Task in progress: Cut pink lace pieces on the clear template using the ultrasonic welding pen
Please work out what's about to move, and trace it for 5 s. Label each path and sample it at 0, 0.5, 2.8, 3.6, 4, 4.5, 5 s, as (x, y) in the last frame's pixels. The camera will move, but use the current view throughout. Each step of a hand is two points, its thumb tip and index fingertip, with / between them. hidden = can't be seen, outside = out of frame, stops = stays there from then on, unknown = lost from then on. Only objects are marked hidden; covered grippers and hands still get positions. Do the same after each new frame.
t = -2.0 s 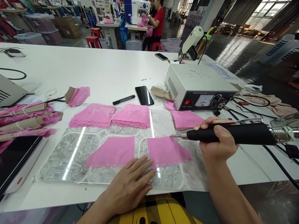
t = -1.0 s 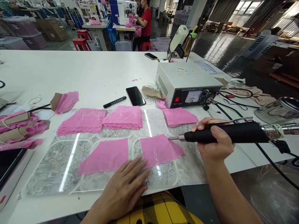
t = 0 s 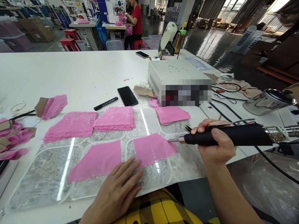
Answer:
black ultrasonic welding pen: (236, 135) (252, 141) (214, 158) stops
orange thread snips: (189, 129) (193, 132) (192, 141) stops
pink lace piece: hidden hidden (104, 162) (101, 167) (98, 172) (98, 175) (96, 174)
left hand: (136, 183)/(144, 171) (136, 182)/(144, 171) (78, 173)/(82, 168) (76, 175)/(82, 166) (65, 188)/(76, 179) (68, 183)/(78, 181) (62, 189)/(74, 187)
right hand: (213, 130)/(212, 128) (225, 134)/(222, 132) (168, 185)/(166, 174) (122, 173)/(122, 175) (122, 177)/(120, 182) (119, 181)/(117, 186) (117, 179)/(119, 182)

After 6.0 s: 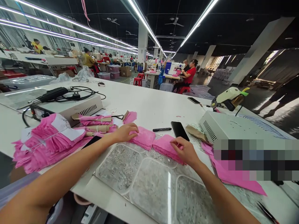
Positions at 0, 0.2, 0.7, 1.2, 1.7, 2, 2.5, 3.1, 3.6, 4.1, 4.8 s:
pink lace piece: hidden hidden (168, 144) (161, 159) (160, 165) (160, 167) (159, 173) (151, 173) (149, 170) stops
pink lace piece: hidden hidden (169, 143) (161, 158) (160, 164) (160, 166) (161, 169) (175, 165) (210, 206) (211, 207) (221, 214)
left hand: (138, 135)/(140, 135) (155, 144)/(156, 144) (161, 134)/(163, 136) (142, 157)/(143, 161) (141, 162)/(141, 166) (140, 167)/(141, 171) (149, 194)/(156, 184) (149, 202)/(157, 191) (177, 205)/(188, 205) (189, 211)/(197, 207) (202, 215)/(202, 206)
right hand: (171, 143)/(169, 144) (177, 150)/(175, 148) (178, 147)/(175, 147) (178, 172)/(170, 170) (178, 180)/(172, 179) (178, 184)/(176, 186) (167, 162)/(162, 162) (187, 164)/(187, 167) (232, 222)/(222, 204) outside outside

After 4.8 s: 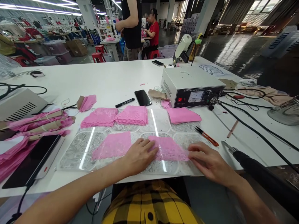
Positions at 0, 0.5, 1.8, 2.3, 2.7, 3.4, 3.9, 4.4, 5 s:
pink lace piece: (167, 149) (163, 149) (160, 146) (160, 146) (160, 146) (165, 152) stops
left hand: (156, 155)/(157, 150) (159, 161)/(159, 162) (154, 165)/(154, 164) (159, 161)/(156, 163) (160, 159)/(156, 161) (155, 162)/(158, 160) (134, 156)/(135, 144) (137, 167)/(137, 151) (176, 118)/(174, 113)
right hand: (193, 158)/(188, 159) (172, 160)/(167, 161) (160, 159)/(162, 164) (161, 157)/(166, 163) (160, 156)/(165, 161) (177, 169)/(184, 175) (186, 158)/(186, 155) (186, 132)/(184, 132) (186, 119)/(183, 118)

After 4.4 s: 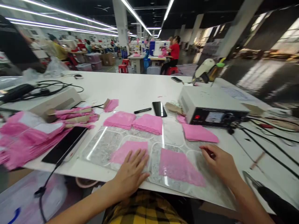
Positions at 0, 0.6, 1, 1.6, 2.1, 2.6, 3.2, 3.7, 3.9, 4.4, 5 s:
plain pink fabric piece: hidden hidden (195, 130) (182, 156) (181, 167) (181, 168) (181, 167) (180, 167) (180, 167) (181, 167) (183, 168)
plain pink fabric piece: hidden hidden (199, 128) (184, 154) (180, 164) (180, 164) (180, 164) (180, 164) (180, 164) (183, 164) (186, 165)
left hand: (148, 173)/(150, 157) (192, 134)/(191, 128) (193, 128)/(192, 124) (172, 152)/(171, 156) (168, 168)/(166, 173) (168, 168)/(166, 172) (168, 168)/(166, 173) (167, 172)/(167, 173) (166, 173)/(165, 174) (169, 168)/(167, 172) (176, 174)/(173, 172)
right hand: (203, 150)/(200, 150) (203, 137)/(200, 136) (204, 135)/(203, 132) (199, 163)/(195, 165) (196, 179)/(189, 179) (196, 180)/(188, 179) (195, 180)/(188, 180) (195, 180)/(190, 180) (201, 180)/(194, 177) (211, 188)/(205, 184) (212, 180)/(211, 184)

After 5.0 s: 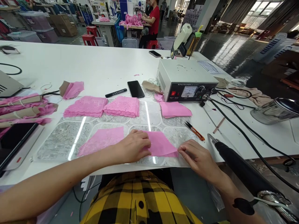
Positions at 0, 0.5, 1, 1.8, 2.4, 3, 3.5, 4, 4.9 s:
plain pink fabric piece: (160, 143) (145, 137) (110, 141) (107, 145) (104, 144) (104, 140) stops
left hand: (150, 153)/(148, 152) (143, 128)/(142, 133) (98, 138)/(98, 141) (83, 154)/(84, 157) (83, 141)/(87, 140) (147, 159)/(155, 145) (146, 156)/(153, 141) (147, 158)/(154, 143) (157, 165)/(164, 148)
right hand: (181, 150)/(180, 154) (162, 145)/(160, 144) (142, 137)/(141, 138) (122, 130)/(122, 134) (142, 134)/(140, 134) (184, 159)/(178, 152) (179, 157)/(174, 147) (178, 158)/(174, 148) (182, 160)/(178, 152)

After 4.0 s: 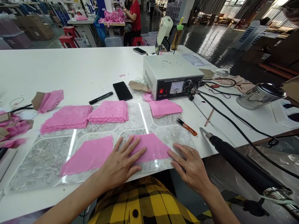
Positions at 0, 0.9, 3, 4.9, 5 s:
black ultrasonic welding pen: (238, 164) (238, 164) (242, 163) hidden (175, 144)
left hand: (141, 166)/(147, 148) (153, 171)/(158, 151) (159, 175)/(161, 153) (113, 164)/(129, 157) (114, 163)/(131, 156)
right hand: (174, 160)/(167, 150) (177, 161)/(172, 154) (260, 167)/(234, 151) unknown

